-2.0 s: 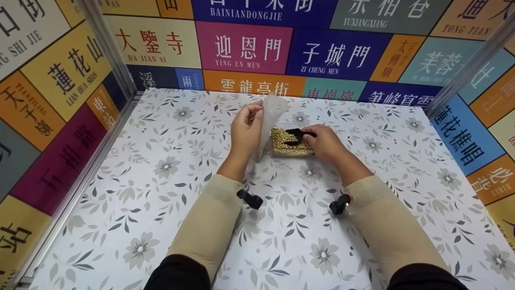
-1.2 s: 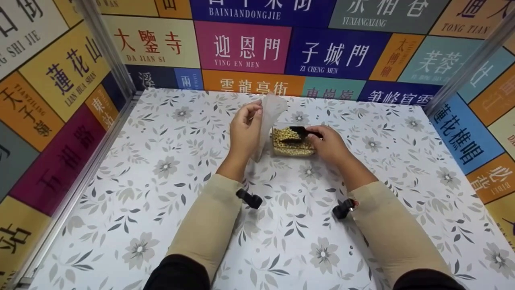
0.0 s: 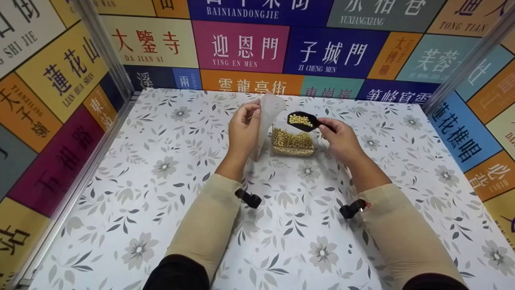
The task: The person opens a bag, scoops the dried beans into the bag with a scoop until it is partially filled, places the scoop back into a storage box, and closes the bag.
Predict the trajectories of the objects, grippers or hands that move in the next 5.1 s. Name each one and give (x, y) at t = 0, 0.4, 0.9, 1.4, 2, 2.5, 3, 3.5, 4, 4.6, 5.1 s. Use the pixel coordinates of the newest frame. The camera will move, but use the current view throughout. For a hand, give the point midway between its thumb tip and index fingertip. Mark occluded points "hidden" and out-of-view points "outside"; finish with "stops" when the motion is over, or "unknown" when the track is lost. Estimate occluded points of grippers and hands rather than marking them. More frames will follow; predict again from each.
black plastic scoop: (304, 122) (306, 109) (296, 93) (290, 91) (298, 92) (313, 109) (309, 129) (307, 139) (304, 140) (299, 140) (295, 141)
right hand: (323, 120) (326, 108) (318, 89) (309, 84) (318, 87) (334, 105) (329, 124) (326, 132) (318, 134) (311, 134) (306, 137)

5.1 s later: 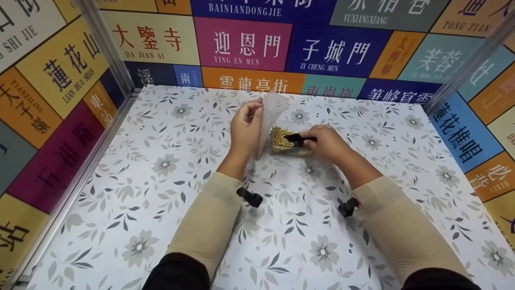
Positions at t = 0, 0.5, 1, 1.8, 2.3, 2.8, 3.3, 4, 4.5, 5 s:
black plastic scoop: (296, 139) (293, 139) (293, 137) (297, 133) (305, 126) (309, 117) (305, 98) (294, 93) (299, 94) (313, 100)
right hand: (307, 135) (304, 135) (305, 133) (317, 129) (325, 124) (329, 114) (326, 95) (313, 87) (319, 88) (334, 96)

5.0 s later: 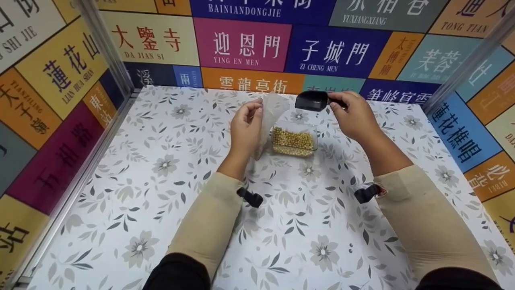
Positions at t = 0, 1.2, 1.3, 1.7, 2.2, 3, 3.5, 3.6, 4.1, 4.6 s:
black plastic scoop: (313, 101) (307, 131) (307, 132) (308, 134) (301, 133) (293, 135) (292, 135) (292, 134) (295, 131) (304, 126)
right hand: (334, 96) (324, 125) (324, 126) (325, 127) (315, 127) (306, 129) (306, 128) (307, 128) (314, 125) (323, 122)

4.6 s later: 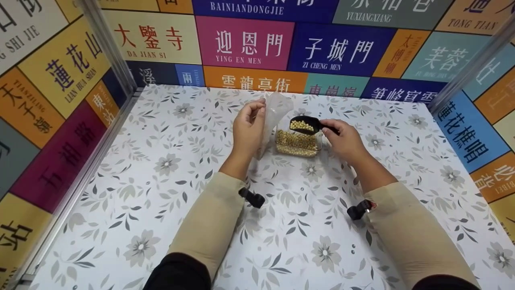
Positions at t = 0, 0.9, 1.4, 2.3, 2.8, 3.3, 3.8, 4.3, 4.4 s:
black plastic scoop: (307, 125) (313, 106) (302, 95) (304, 96) (315, 119) (312, 139) (314, 140) (308, 143) (307, 143)
right hand: (326, 122) (335, 104) (325, 90) (325, 90) (336, 113) (331, 132) (332, 133) (323, 136) (322, 136)

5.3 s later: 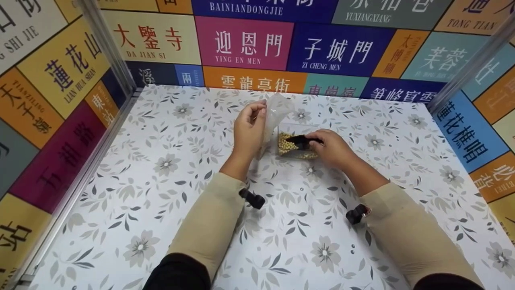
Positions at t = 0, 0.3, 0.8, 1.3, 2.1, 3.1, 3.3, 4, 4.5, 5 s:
black plastic scoop: (299, 142) (297, 141) (298, 141) (307, 132) (312, 97) (302, 91) (311, 94) (315, 121) (313, 131) (307, 136)
right hand: (313, 136) (313, 135) (317, 134) (326, 128) (333, 92) (324, 84) (333, 88) (333, 114) (330, 123) (323, 128)

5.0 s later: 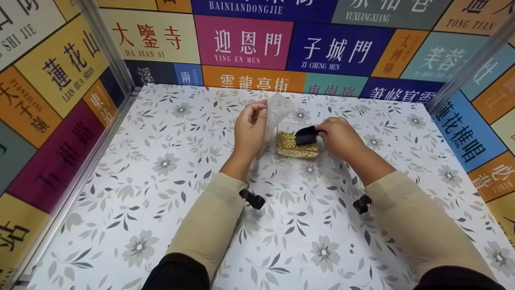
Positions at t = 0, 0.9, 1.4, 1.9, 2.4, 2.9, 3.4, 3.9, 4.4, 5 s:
black plastic scoop: (307, 135) (294, 137) (293, 136) (293, 135) (299, 131) (308, 123) (317, 107) (308, 102) (300, 95) (305, 96)
right hand: (323, 127) (309, 131) (309, 129) (310, 129) (317, 127) (328, 120) (338, 104) (330, 98) (320, 89) (326, 90)

